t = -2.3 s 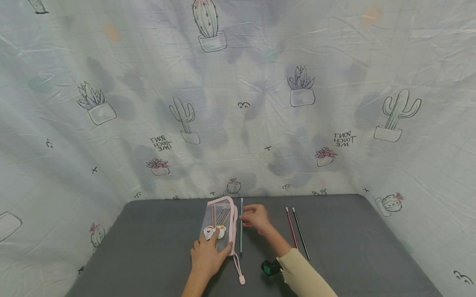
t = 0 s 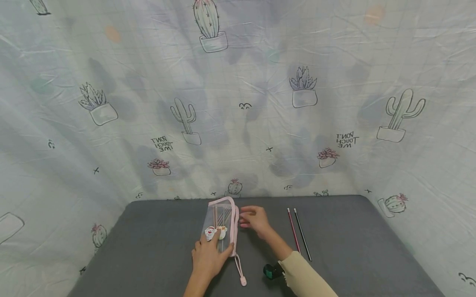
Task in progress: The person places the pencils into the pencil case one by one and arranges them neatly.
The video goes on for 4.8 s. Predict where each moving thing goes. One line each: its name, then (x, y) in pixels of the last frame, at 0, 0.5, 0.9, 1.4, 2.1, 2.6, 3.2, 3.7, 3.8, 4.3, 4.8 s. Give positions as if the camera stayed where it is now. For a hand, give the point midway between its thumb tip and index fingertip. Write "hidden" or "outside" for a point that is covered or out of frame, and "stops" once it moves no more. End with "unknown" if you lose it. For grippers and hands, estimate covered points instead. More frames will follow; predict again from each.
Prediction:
right hand: (240, 214) (253, 215) (262, 215) (274, 217) (286, 219) (286, 222) (284, 225) stops

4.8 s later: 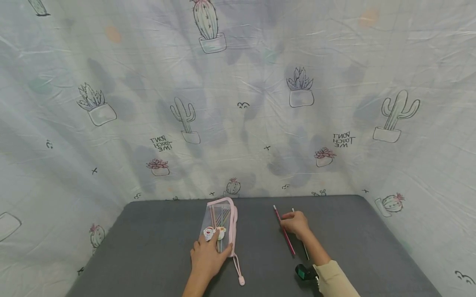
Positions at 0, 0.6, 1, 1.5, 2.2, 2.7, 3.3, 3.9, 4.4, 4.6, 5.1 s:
red pencil: (284, 231) (279, 230) (273, 230) (265, 229) (253, 228) (245, 227) (237, 226) (231, 226) hidden hidden hidden
right hand: (280, 224) (276, 222) (270, 221) (262, 220) (249, 220) (242, 218) (235, 216) (230, 218) (227, 218) (229, 218) (238, 219)

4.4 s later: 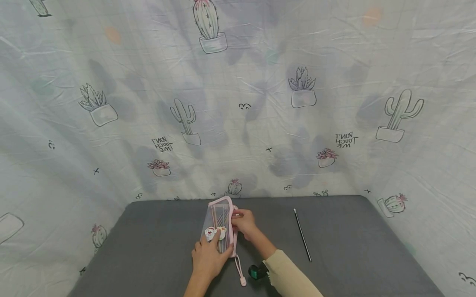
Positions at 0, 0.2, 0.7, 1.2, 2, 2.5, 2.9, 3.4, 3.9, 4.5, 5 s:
right hand: (228, 219) (230, 218) (239, 219) (251, 219) (280, 216) (294, 217) (296, 221) (296, 225) stops

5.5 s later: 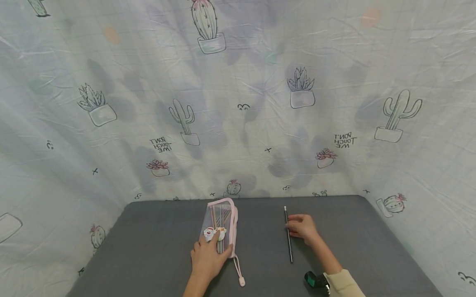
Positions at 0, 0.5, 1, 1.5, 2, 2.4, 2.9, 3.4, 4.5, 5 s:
black pencil: (289, 235) (280, 235) (273, 234) (266, 234) (260, 233) (254, 232) (246, 231) (239, 227) hidden hidden
right hand: (286, 224) (277, 224) (270, 222) (263, 221) (257, 220) (251, 219) (242, 219) (237, 215) (229, 218) (231, 218)

